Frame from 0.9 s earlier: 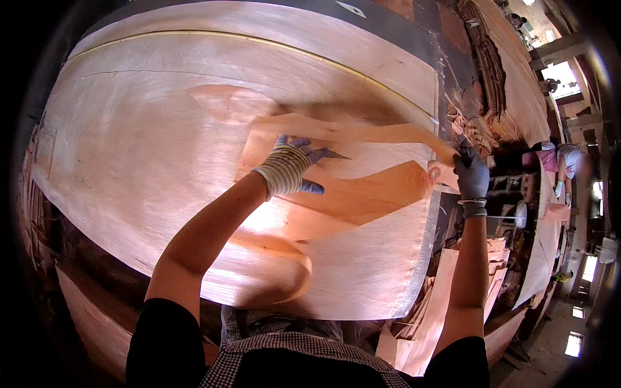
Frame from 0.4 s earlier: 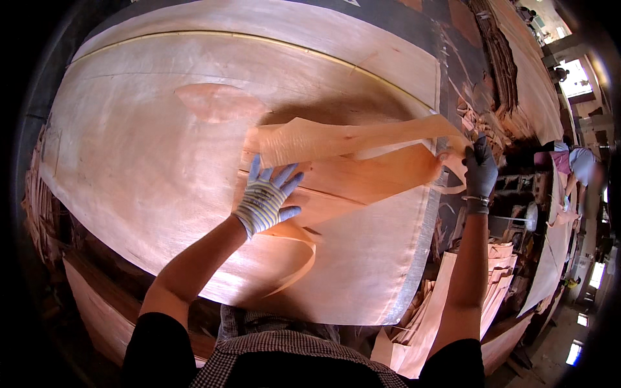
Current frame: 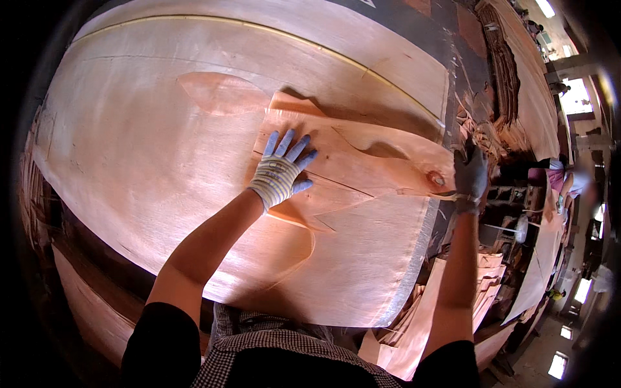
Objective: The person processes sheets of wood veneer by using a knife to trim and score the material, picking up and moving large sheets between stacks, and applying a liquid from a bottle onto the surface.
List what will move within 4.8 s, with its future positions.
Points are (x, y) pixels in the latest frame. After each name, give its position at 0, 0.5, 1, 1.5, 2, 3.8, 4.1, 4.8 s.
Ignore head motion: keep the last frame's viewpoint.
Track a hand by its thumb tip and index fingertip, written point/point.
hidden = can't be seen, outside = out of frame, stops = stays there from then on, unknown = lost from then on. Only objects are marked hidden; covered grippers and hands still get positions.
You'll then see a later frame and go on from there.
torn reddish veneer piece: (344, 170) (343, 155) (340, 162) (334, 164) (342, 158) (273, 368) (265, 318) hidden
small dark knife: hidden hidden hidden (296, 134) (407, 193) hidden hidden hidden
left hand: (309, 181)/(314, 153) (280, 146)/(281, 118) (323, 176)/(328, 157) (325, 176)/(328, 157) (319, 172)/(325, 156) (167, 293)/(176, 278) unknown
right hand: (461, 150)/(471, 144) (298, 142)/(300, 141) (369, 188)/(369, 186) (306, 140)/(309, 137) (406, 195)/(411, 196) (265, 337)/(272, 333) (287, 303)/(294, 301) unknown

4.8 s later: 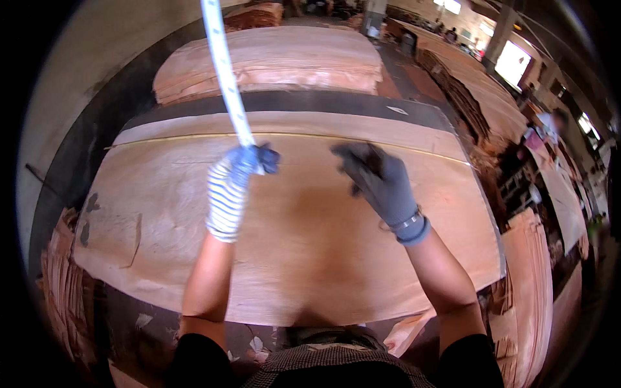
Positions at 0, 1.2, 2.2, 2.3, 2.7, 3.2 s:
small dark knife: (373, 160) (438, 252) (438, 211) (439, 213) (463, 213) (461, 213)
white tape strip: (229, 92) (435, 247) (437, 206) (440, 204) (449, 197) (446, 201)
left hand: (253, 150)/(267, 151) (366, 216)/(365, 214) (430, 212)/(434, 205) (430, 215)/(435, 208) (433, 186)/(433, 179) (431, 214)/(434, 206)
right hand: (345, 162)/(338, 151) (427, 232)/(425, 235) (435, 211)/(435, 214) (437, 216)/(436, 220) (460, 216)/(459, 218) (446, 208)/(444, 202)

